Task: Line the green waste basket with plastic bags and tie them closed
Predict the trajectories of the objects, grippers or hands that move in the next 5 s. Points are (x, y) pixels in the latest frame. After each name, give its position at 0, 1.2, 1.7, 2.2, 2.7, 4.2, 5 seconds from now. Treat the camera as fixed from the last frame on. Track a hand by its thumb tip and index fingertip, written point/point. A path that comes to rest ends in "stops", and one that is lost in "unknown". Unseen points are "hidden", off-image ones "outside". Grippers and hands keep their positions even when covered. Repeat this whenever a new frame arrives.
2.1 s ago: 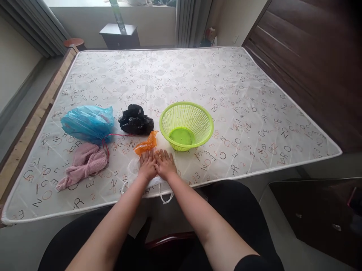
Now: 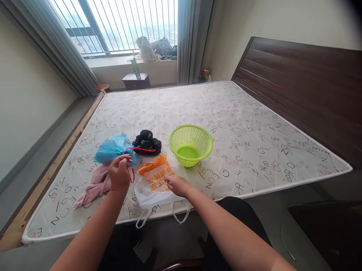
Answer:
white plastic bag with orange print and handles: (155, 181) (160, 187) stops
blue plastic bag with red drawstring: (114, 150) (129, 164) (131, 163) (131, 163) (132, 162) stops
left hand: (124, 161)/(129, 160) (161, 177)/(162, 174) (157, 175)/(162, 174) (159, 173)/(164, 172) (157, 171)/(161, 172) (148, 162)/(147, 162) (159, 169)/(158, 172)
right hand: (166, 184)/(164, 184) (160, 179)/(161, 170) (171, 174)/(167, 174) (166, 173)/(162, 171) (169, 169)/(169, 169) (172, 167)/(174, 169) (167, 166)/(168, 167)

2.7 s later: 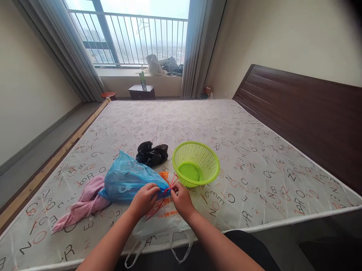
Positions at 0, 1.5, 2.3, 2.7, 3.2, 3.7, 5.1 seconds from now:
blue plastic bag with red drawstring: (130, 180) (131, 180) (134, 182) (136, 179) (132, 181) (136, 182) (133, 187)
left hand: (157, 193)/(162, 194) (149, 182)/(147, 180) (160, 190)/(158, 193) (130, 180)/(130, 172) (141, 177)/(139, 174) (137, 186)/(139, 177) unknown
right hand: (171, 190)/(170, 191) (174, 188)/(176, 191) (169, 188)/(170, 189) (174, 187)/(174, 187) (164, 199)/(164, 185) (165, 195)/(159, 190) (156, 222)/(152, 222)

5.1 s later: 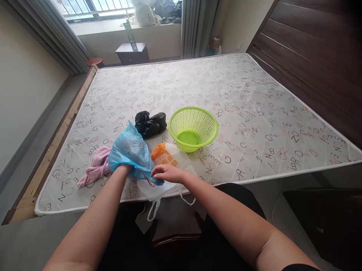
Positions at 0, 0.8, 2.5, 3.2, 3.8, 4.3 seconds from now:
white plastic bag with orange print and handles: (166, 163) (166, 163) (166, 163) (149, 163) (154, 159) (157, 163)
blue plastic bag with red drawstring: (131, 152) hidden (134, 179) (124, 171) (123, 180) (131, 170)

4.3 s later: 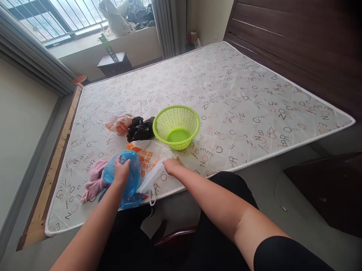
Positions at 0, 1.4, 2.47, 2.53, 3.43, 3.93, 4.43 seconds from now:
left hand: (129, 160)/(122, 156) (163, 185)/(166, 172) (163, 181)/(166, 173) (163, 181)/(166, 173) (163, 182)/(165, 173) (162, 181)/(166, 171) (156, 173)/(155, 160)
right hand: (168, 169)/(164, 168) (164, 171)/(165, 169) (167, 139)/(160, 152) (169, 137)/(160, 152) (167, 142)/(156, 154) (164, 168)/(167, 164) (165, 167)/(165, 168)

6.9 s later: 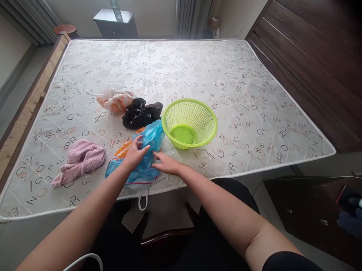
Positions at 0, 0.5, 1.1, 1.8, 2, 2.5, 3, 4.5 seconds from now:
blue plastic bag with red drawstring: (140, 157) (144, 151) stops
right hand: (152, 166)/(150, 152) (154, 161)/(156, 143) (161, 153)/(159, 147) (163, 148)/(161, 146) (168, 151)/(164, 149) (157, 153)/(158, 153) (158, 155)/(156, 153) (160, 155)/(158, 156)

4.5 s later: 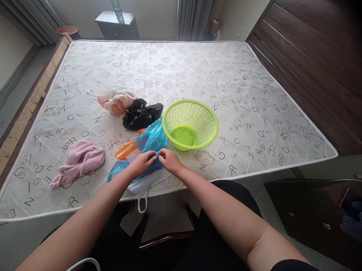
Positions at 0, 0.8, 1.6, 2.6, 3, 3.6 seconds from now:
right hand: (160, 157)/(158, 158) (159, 158)/(158, 159) (161, 156)/(160, 157) (155, 154)/(157, 150) (160, 153)/(160, 155) (158, 152)/(158, 148)

